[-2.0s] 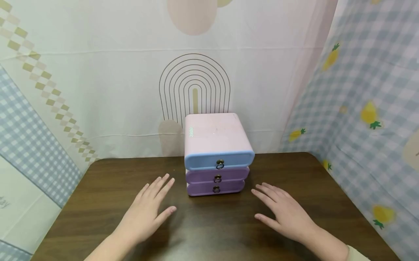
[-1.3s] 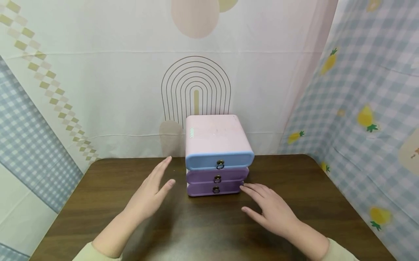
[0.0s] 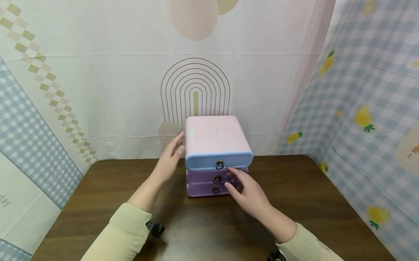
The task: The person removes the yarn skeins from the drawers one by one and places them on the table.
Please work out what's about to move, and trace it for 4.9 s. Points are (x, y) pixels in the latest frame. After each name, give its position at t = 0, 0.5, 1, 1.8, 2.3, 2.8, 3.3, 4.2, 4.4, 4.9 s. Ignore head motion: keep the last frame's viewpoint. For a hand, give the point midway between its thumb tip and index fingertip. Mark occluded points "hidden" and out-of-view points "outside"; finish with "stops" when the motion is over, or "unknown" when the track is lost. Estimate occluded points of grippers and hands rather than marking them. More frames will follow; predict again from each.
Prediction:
blue drawer with ring pull: (219, 162) (219, 162) (219, 162) (219, 161) (219, 161) (221, 167) (222, 174) (224, 188) stops
right hand: (227, 176) (226, 173) (221, 173) (216, 170) (218, 171) (218, 178) (221, 187) (223, 209) (224, 210) (233, 212)

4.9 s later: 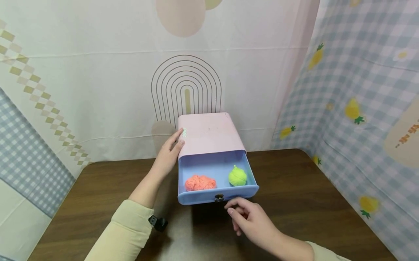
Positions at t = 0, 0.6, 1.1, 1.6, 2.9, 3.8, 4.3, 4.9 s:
neon green yarn ball: (238, 177) (238, 177) (238, 177) (238, 177) (238, 172) (262, 158) (268, 170) (271, 182)
right hand: (227, 209) (255, 190) (252, 176) (241, 175) (239, 175) (262, 161) (268, 171) (271, 182)

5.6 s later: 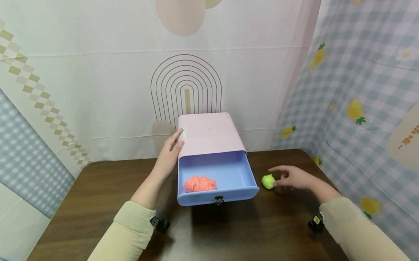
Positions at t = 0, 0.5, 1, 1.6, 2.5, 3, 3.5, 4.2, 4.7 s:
coral yarn skein: (200, 184) (200, 184) (200, 184) (200, 184) (200, 186) (204, 186) (209, 182) (231, 150) (268, 145)
right hand: (272, 177) (267, 165) (241, 158) (207, 178) (202, 187) (204, 187) (210, 184) (235, 152) (269, 146)

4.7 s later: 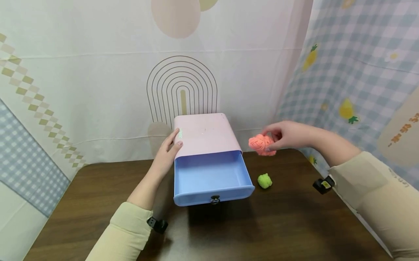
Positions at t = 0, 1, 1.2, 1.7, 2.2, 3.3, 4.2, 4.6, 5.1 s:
coral yarn skein: (263, 145) (283, 181) stops
right hand: (264, 145) (285, 180) (283, 180) (282, 176) (276, 174) (256, 202) (236, 208) (228, 211) (224, 212)

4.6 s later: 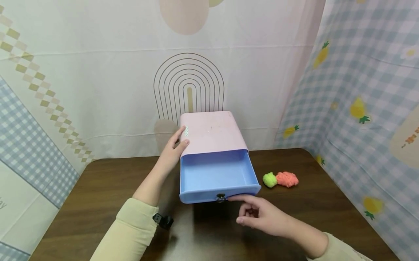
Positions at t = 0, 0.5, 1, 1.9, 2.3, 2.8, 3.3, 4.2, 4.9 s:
blue drawer with ring pull: (219, 184) (219, 184) (219, 184) (219, 184) (219, 184) (218, 177) (217, 167) (215, 159) (215, 159)
right hand: (234, 209) (229, 211) (222, 209) (218, 205) (218, 205) (217, 194) (215, 179) (214, 168) (216, 172)

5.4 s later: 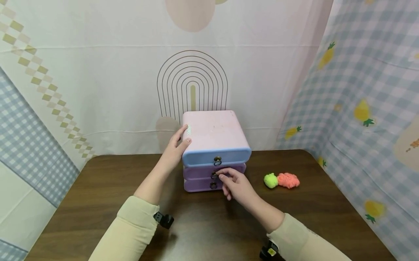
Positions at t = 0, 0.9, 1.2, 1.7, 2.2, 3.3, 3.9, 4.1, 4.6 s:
right hand: (219, 175) (221, 179) (219, 180) (216, 182) stops

